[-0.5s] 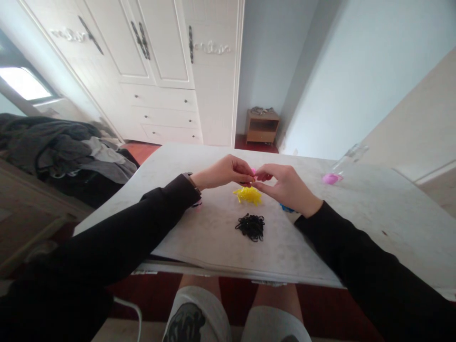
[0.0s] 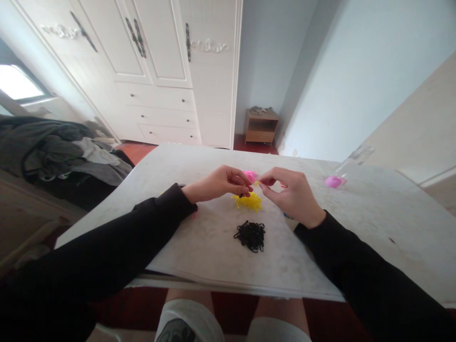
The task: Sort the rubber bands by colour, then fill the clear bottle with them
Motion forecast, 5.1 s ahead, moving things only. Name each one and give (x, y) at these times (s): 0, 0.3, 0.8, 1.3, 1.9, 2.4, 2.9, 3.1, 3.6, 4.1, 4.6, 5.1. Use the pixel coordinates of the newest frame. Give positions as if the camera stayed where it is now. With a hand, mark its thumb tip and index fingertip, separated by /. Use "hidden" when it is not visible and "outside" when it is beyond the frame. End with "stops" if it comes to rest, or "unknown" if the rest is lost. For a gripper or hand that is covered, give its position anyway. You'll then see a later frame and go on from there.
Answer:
left hand: (251, 193)/(251, 187) (249, 190)/(247, 185) (251, 187)/(246, 182) (251, 185)/(246, 181) (252, 186)/(246, 181) (251, 185)/(244, 181) (252, 187)/(246, 182) (252, 187)/(246, 183) (254, 190)/(249, 185) (250, 180)/(246, 180) (247, 178)/(249, 181) (253, 185)/(251, 186)
right hand: (262, 185)/(259, 187) (262, 190)/(258, 191) (257, 193)/(255, 194) (249, 207)/(243, 203) (251, 203)/(243, 198) (256, 199)/(251, 201) (249, 234)/(266, 239) (250, 232)/(263, 239) (254, 196)/(253, 197) (260, 191)/(258, 194) (257, 198)/(256, 201) (254, 193)/(257, 191)

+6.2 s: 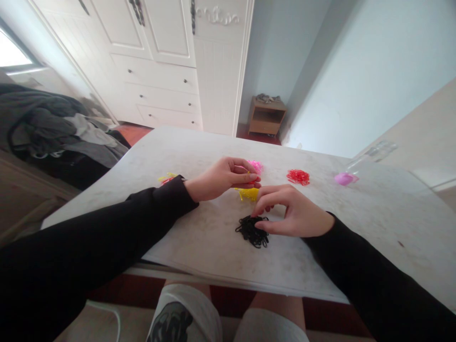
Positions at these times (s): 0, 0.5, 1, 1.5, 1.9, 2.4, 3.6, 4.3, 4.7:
bunch of red, yellow and black rubber bands: (257, 183) (261, 183) (260, 184) (270, 176) (274, 172) (302, 169) hidden hidden hidden
left hand: (262, 178)/(255, 177) (264, 183)/(261, 179) (265, 180)/(258, 178) (254, 180)/(253, 177) (255, 184)/(254, 183) (256, 177)/(254, 181) (237, 150)/(237, 152) (172, 182)/(175, 173) (171, 189)/(168, 187)
right hand: (256, 222)/(258, 223) (258, 189)/(258, 183) (263, 188)/(263, 193) (274, 178)/(274, 182) (279, 174)/(280, 178) (303, 169)/(306, 172) (294, 179)/(294, 170) (301, 170)/(297, 168) (301, 170)/(297, 169)

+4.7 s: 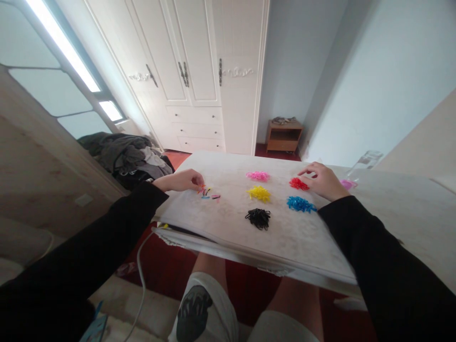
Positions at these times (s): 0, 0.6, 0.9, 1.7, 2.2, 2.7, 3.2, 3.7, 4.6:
bunch of pink, red and yellow rubber bands: (202, 188) (210, 178) (239, 175) (258, 167) (274, 182) (272, 177) (270, 179) (271, 180) (272, 177)
left hand: (203, 190)/(201, 190) (214, 177)/(209, 176) (242, 174)/(238, 175) (259, 170)/(257, 171) (277, 187)/(274, 188) (276, 183)/(274, 186) (277, 176)/(274, 178) (276, 176)/(274, 178) (273, 172)/(270, 174)
right hand: (300, 177)/(298, 177) (300, 177)/(298, 178) (300, 175)/(298, 177) (296, 175)/(295, 178) (277, 183)/(276, 184) (284, 177)/(284, 179) (273, 185)/(269, 187) (274, 184)/(270, 187) (284, 180)/(282, 183)

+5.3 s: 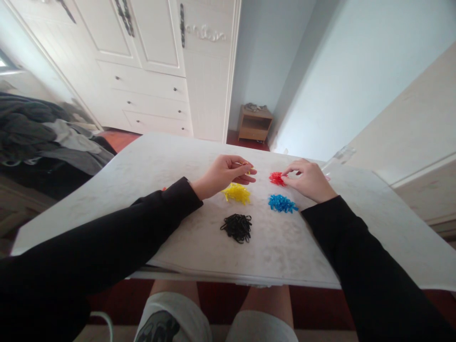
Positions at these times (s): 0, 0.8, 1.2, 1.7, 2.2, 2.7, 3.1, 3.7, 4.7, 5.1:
bunch of pink, red and yellow rubber bands: (252, 171) (255, 177) (256, 178) (256, 177) (254, 181) (247, 186) (250, 184) (253, 184) (254, 179) (235, 165)
left hand: (253, 167)/(252, 171) (261, 177)/(259, 178) (261, 178)/(260, 182) (261, 178)/(261, 181) (257, 181)/(256, 181) (248, 185)/(243, 187) (251, 186)/(247, 188) (251, 191)/(246, 190) (252, 180)/(251, 180) (233, 164)/(234, 163)
right hand: (284, 177)/(282, 178) (253, 183)/(257, 178) (258, 180)/(257, 181) (258, 179)/(259, 181) (253, 182)/(254, 181) (250, 189)/(250, 191) (250, 185)/(250, 185) (258, 183)/(257, 183) (257, 181)/(256, 181) (258, 180)/(259, 179)

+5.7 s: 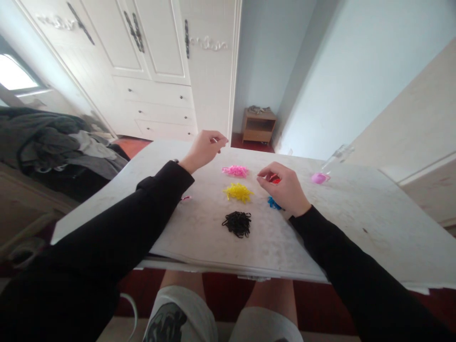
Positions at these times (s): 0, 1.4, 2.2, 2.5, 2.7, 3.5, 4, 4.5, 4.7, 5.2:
black rubber band: hidden (171, 195) (223, 185) (251, 189) (261, 181) (257, 180) (256, 191) (249, 220) hidden hidden
yellow rubber band: hidden hidden (225, 181) (254, 183) (265, 173) (258, 176) (252, 173) (252, 174) (250, 176) (243, 187)
left hand: (226, 141)/(227, 146) (177, 191)/(178, 192) (228, 181)/(223, 175) (259, 186)/(253, 178) (269, 178)/(260, 173) (261, 175)/(255, 170) (258, 168)/(249, 163) (258, 170)/(250, 165) (256, 173)/(247, 168) (243, 187)/(242, 184)
right hand: (260, 178)/(260, 179) (270, 175)/(270, 178) (261, 181)/(262, 184) (252, 190)/(255, 192) (252, 185)/(261, 195) (258, 185)/(259, 195) (257, 198)/(264, 206) (251, 224)/(260, 228) (247, 226)/(258, 227) (246, 221)/(258, 224)

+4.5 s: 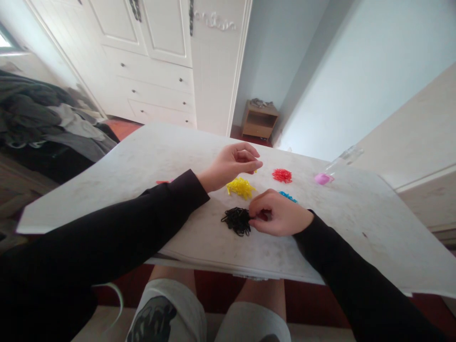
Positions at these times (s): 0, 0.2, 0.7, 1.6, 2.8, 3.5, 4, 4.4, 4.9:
yellow rubber band: (258, 169) (255, 172) (246, 182) hidden hidden hidden hidden hidden hidden
tangled blue and pink rubber bands: (170, 197) (170, 197) (170, 197) (170, 197) (170, 181) (255, 163) (246, 164) (253, 169) (255, 169)
left hand: (265, 165)/(256, 159) (263, 168)/(252, 162) (245, 182)/(244, 179) (216, 132)/(213, 131) (173, 188)/(173, 184) (261, 163)/(255, 156) (250, 164)/(245, 155) (253, 168)/(246, 159) (253, 169)/(247, 160)
right hand: (253, 223)/(262, 228) (248, 224)/(260, 227) (248, 220)/(260, 223) (284, 166)/(283, 183) (278, 170)/(280, 185) (250, 172)/(253, 170) (243, 169)/(246, 170) (249, 174)/(254, 176) (261, 172)/(264, 171)

